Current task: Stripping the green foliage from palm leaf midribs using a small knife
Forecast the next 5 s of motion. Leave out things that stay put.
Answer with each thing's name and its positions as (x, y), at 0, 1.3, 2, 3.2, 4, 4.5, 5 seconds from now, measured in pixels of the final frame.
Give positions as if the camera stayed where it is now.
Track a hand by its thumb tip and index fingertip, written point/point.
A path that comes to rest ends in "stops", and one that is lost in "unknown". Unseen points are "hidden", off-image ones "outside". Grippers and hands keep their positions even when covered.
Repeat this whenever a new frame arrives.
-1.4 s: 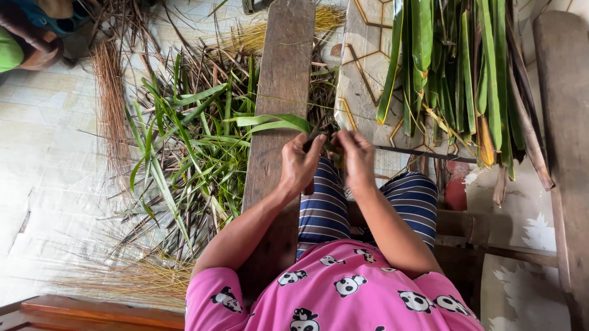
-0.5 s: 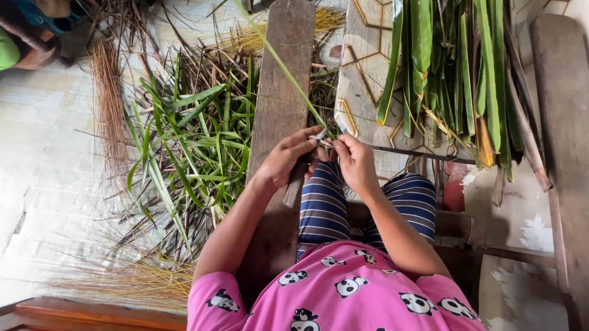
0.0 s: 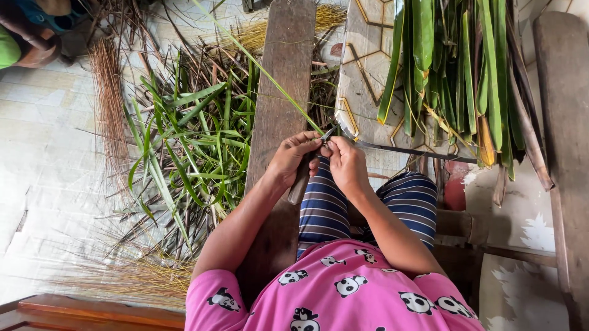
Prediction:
small wooden-handled knife: (308, 161) (216, 97) (113, 86) (281, 153) (208, 98) (167, 85) (199, 118)
thin palm leaf midrib: (262, 70) (265, 91) (414, 90) (285, 83) (280, 99) (314, 122) (536, 170)
left hand: (321, 140)/(322, 136) (214, 69)/(215, 63) (102, 58)/(100, 50) (291, 120)/(296, 110) (209, 62)/(213, 48) (163, 48)/(164, 33) (199, 87)/(201, 78)
right hand: (330, 142)/(327, 142) (395, 169)/(392, 164) (481, 178)/(480, 171) (326, 154)/(321, 163) (397, 185)/(391, 195) (462, 209)/(454, 222) (502, 182)/(501, 178)

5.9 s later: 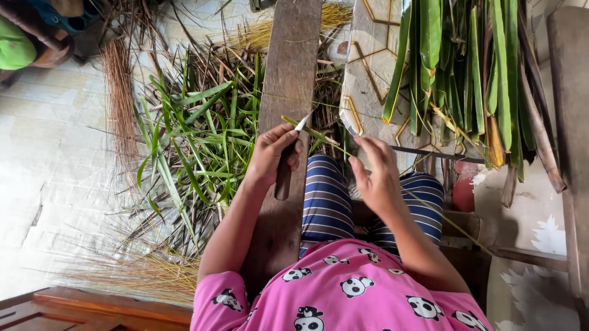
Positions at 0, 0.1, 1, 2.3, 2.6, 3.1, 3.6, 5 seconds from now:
small wooden-handled knife: (289, 154) (288, 152) (263, 153) (297, 166) (264, 150) (189, 143) (272, 159) (193, 284)
thin palm leaf midrib: (396, 187) (396, 185) (374, 201) (372, 180) (371, 199) (356, 165) (358, 169) (159, 275)
left hand: (296, 133)/(300, 129) (292, 131)/(297, 126) (269, 124)/(269, 113) (307, 142)/(311, 129) (269, 121)/(271, 113) (183, 118)/(170, 112) (299, 146)/(301, 131) (193, 283)/(181, 293)
right hand: (350, 160)/(349, 147) (348, 161)/(347, 150) (327, 167)/(321, 166) (330, 147)/(326, 144) (329, 164)/(323, 161) (353, 157)/(346, 158) (341, 159)/(335, 157) (399, 105)/(416, 92)

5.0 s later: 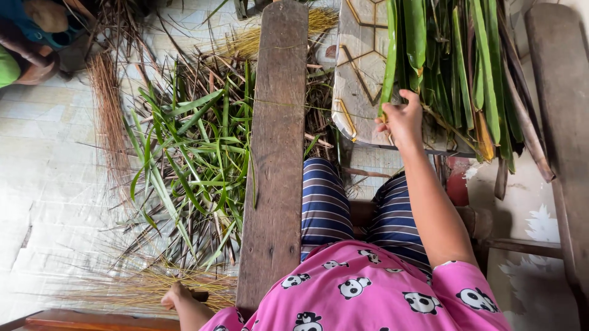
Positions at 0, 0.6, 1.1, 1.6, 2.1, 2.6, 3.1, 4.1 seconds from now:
small wooden-handled knife: (191, 294) (200, 210) (302, 172) (314, 169) (301, 170) (244, 126) (186, 107) (295, 158)
long palm leaf with midrib: (391, 51) (389, 47) (345, 56) (312, 53) (254, 62) (241, 73) (244, 99) (290, 61)
left hand: (191, 293)/(180, 305) (191, 184)/(197, 189) (312, 148)/(319, 137) (326, 148)/(335, 132) (310, 139)/(315, 133) (248, 96)/(250, 91) (180, 84)/(181, 81) (309, 130)/(305, 143)
right hand: (385, 106)/(400, 92) (392, 105)/(392, 111) (373, 123)/(370, 135) (353, 131)/(357, 137) (327, 150)/(333, 152) (341, 173)/(344, 173) (410, 181)/(407, 178) (365, 145)/(357, 138)

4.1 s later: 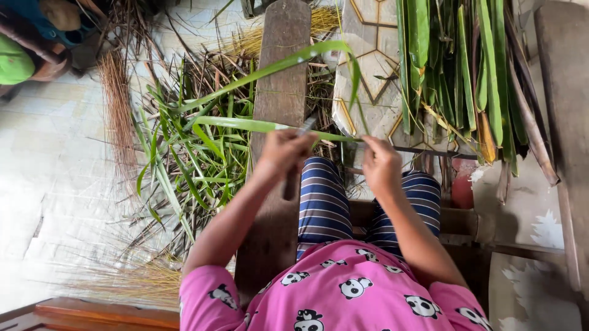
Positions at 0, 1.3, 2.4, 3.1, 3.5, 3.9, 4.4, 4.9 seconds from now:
small wooden-handled knife: (296, 159) (314, 148) (223, 151) (295, 174) (340, 189) (333, 187) (312, 173) (241, 123)
long palm leaf with midrib: (290, 63) (294, 81) (362, 87) (322, 114) (323, 107) (306, 108) (298, 107) (296, 121)
green leaf strip: (241, 124) (276, 118) (215, 122) (235, 135) stops
left hand: (311, 132)/(306, 144) (324, 139)/(321, 155) (246, 141)/(233, 137) (236, 100)/(197, 92) (345, 159)/(343, 145) (341, 161)/(340, 150) (320, 144)/(319, 137) (246, 92)/(244, 88)
right hand: (368, 147)/(360, 140) (339, 101)/(335, 107) (386, 160)/(380, 163) (382, 178)/(375, 181) (362, 159)/(354, 166) (351, 157)/(344, 167) (351, 164)/(349, 176) (394, 181)/(388, 189)

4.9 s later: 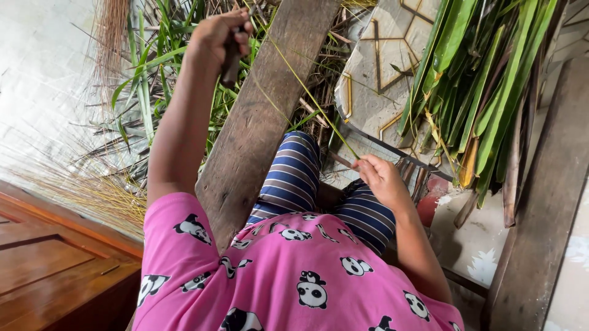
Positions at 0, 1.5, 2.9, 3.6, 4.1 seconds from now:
small wooden-handled knife: (234, 51) (317, 128) (271, 64) hidden hidden
long palm leaf with midrib: (290, 69) (316, 37) (306, 58) (346, 105) (551, 249)
left hand: (249, 18)/(248, 13) (338, 104)/(341, 94) (285, 32)/(290, 30) unknown
right hand: (361, 164)/(354, 170) (344, 108)/(341, 109) (358, 154)/(359, 144) (449, 228)/(449, 221) (521, 273)/(516, 277)

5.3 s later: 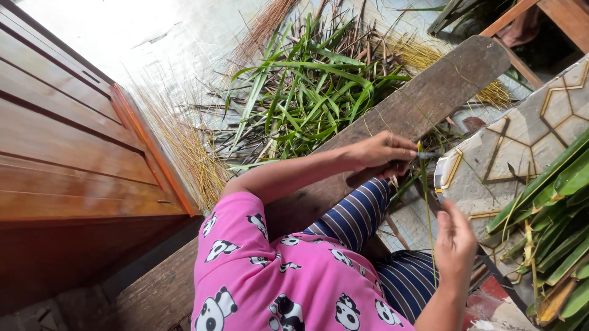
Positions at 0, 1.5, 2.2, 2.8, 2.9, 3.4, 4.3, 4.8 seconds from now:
small wooden-handled knife: (388, 166) (376, 151) (385, 118) (409, 165) (412, 165) (407, 116) (379, 113) (196, 143)
long palm leaf with midrib: (429, 216) (422, 223) (426, 225) (437, 202) (441, 203) (440, 209) (442, 175) (201, 132)
left hand: (412, 156)/(423, 155) (408, 138)/(413, 137) (414, 94)/(416, 93) (439, 163)/(442, 162) (443, 162)/(445, 160) (422, 128)/(422, 114) (417, 118)/(423, 117) (204, 130)/(197, 128)
right hand: (444, 217)/(439, 206) (425, 189)/(420, 183) (428, 195)/(421, 190) (444, 188)/(439, 182) (446, 191)/(442, 185) (441, 204)/(434, 200) (454, 218)/(448, 213) (562, 202)/(582, 202)

